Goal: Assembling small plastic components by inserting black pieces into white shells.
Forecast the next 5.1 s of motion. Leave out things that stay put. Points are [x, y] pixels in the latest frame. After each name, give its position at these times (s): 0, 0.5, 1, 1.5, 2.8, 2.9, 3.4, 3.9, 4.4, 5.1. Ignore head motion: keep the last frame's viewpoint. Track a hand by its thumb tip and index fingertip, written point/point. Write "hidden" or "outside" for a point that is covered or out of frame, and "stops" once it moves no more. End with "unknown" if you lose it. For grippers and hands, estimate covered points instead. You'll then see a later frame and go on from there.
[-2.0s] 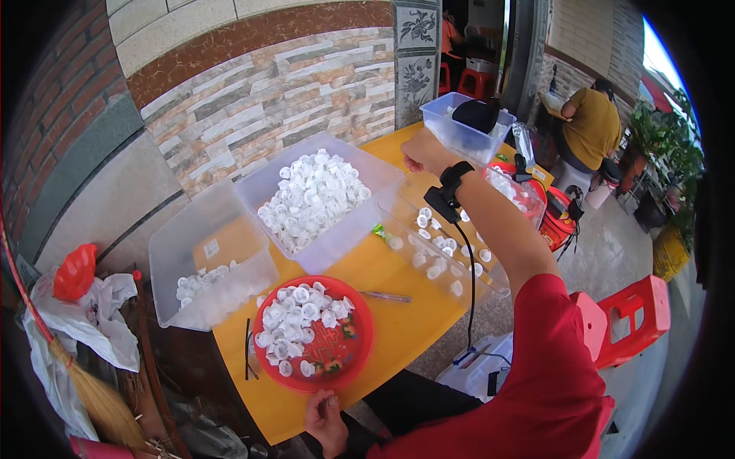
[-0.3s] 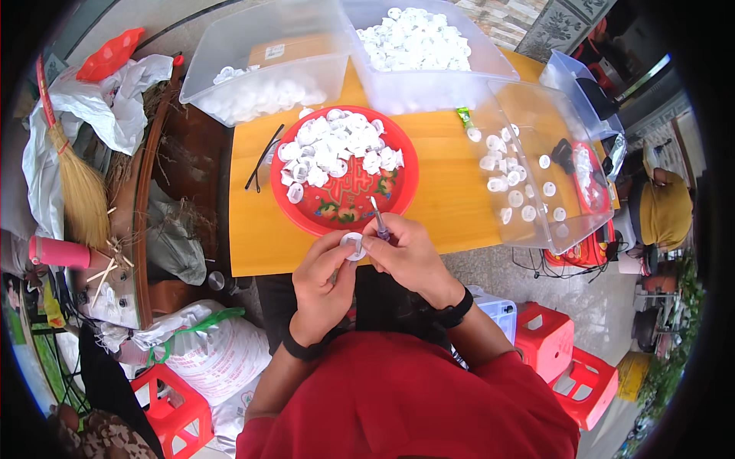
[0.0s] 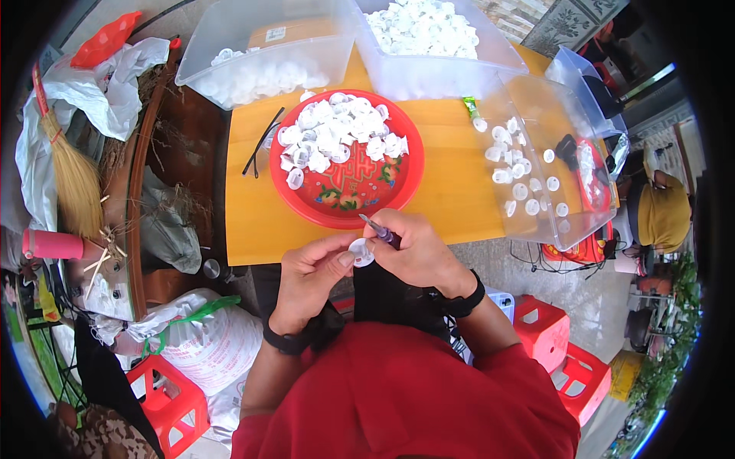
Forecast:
purple-handled metal pick tool: [381, 231] [375, 248] [373, 256] [376, 260] [373, 253] [374, 253] [379, 254] [376, 254] stops
small white plastic shell: [361, 251] [342, 242] [340, 244] [341, 247] [347, 248] [348, 247] stops
left hand: [350, 257]/[352, 235] [339, 255]/[333, 226] [339, 258]/[334, 232] [340, 259]/[337, 235] [345, 260]/[342, 232] [345, 259]/[343, 233] [351, 259]/[348, 234] stops
right hand: [369, 242]/[374, 241] [395, 262]/[386, 242] [394, 271]/[382, 251] [392, 272]/[385, 255] [388, 266]/[360, 240] [388, 267]/[363, 245] [395, 269]/[385, 250] [396, 271]/[383, 248] [396, 270]/[390, 255] [401, 274]/[387, 248]

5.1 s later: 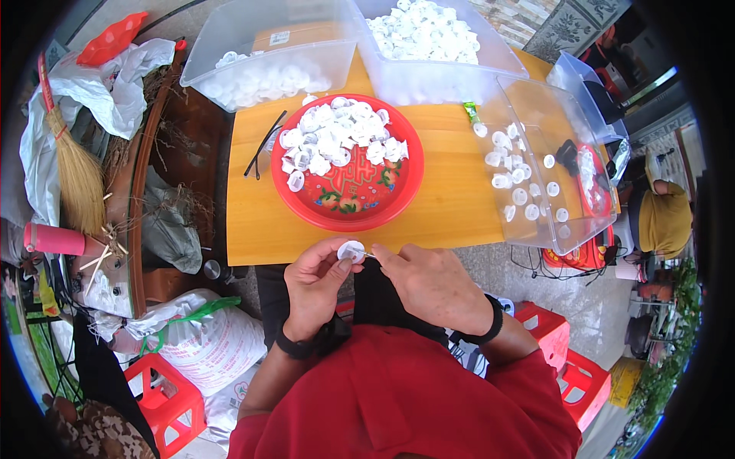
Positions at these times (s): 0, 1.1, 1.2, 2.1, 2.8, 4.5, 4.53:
left hand: [350, 262]/[349, 240] [351, 256]/[345, 231] [351, 258]/[346, 234] [358, 258]/[355, 246] [338, 251]/[341, 237] stops
right hand: [399, 276]/[386, 250] [378, 279]/[371, 253] [374, 281]/[368, 252] [383, 284]/[374, 256] [391, 281]/[381, 252] stops

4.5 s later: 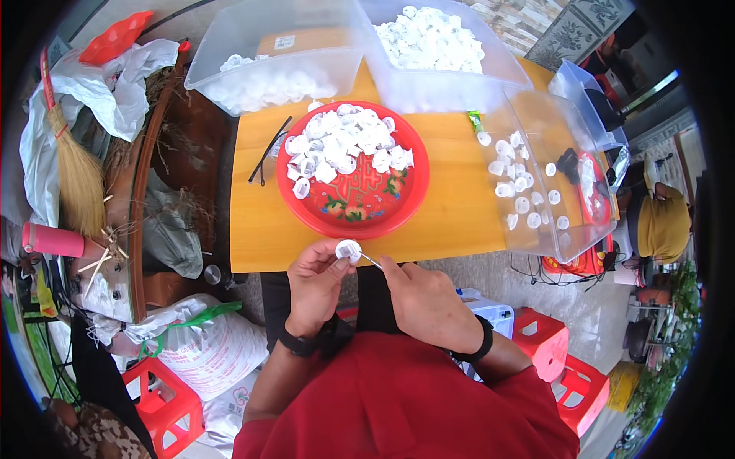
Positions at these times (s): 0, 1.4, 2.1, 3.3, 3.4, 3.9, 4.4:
purple-handled metal pick tool: [373, 263] [391, 251] [489, 77] [391, 195] [387, 209] [385, 234] [391, 236]
small white plastic shell: hidden hidden hidden [364, 222] [360, 235] [356, 257] [355, 257]
left hand: [346, 261]/[345, 244] [346, 262]/[346, 243] [351, 261]/[348, 234] [353, 252]/[343, 227] [356, 252]/[349, 225] [352, 261]/[351, 240] [351, 270]/[347, 242]
right hand: [400, 293]/[391, 260] [387, 266]/[391, 261] [466, 78]/[459, 78] [378, 211]/[372, 219] [375, 224]/[368, 232] [370, 253]/[370, 253] [370, 254]/[367, 255]

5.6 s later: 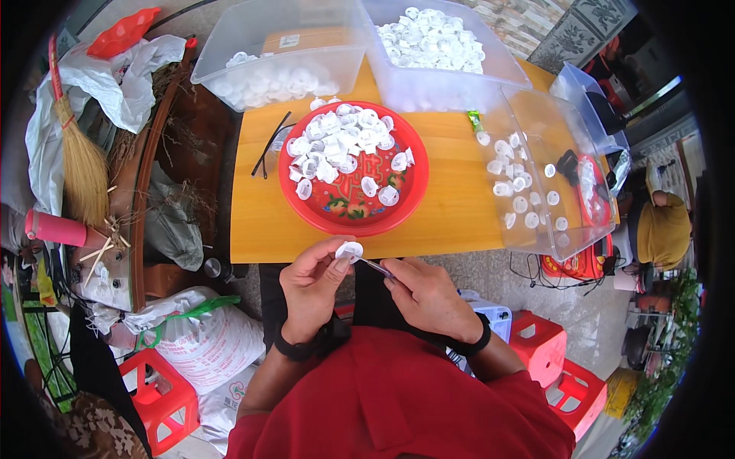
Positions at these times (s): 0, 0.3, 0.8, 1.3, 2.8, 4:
left hand: [347, 263]/[344, 240] [345, 263]/[342, 240] [346, 262]/[347, 243] [346, 262]/[349, 244] [354, 264]/[357, 249] [353, 268]/[354, 252]
right hand: [393, 283]/[387, 266] [389, 284]/[384, 266] [390, 282]/[385, 257] [387, 276]/[366, 244] [398, 281]/[390, 264] [399, 293]/[382, 258]

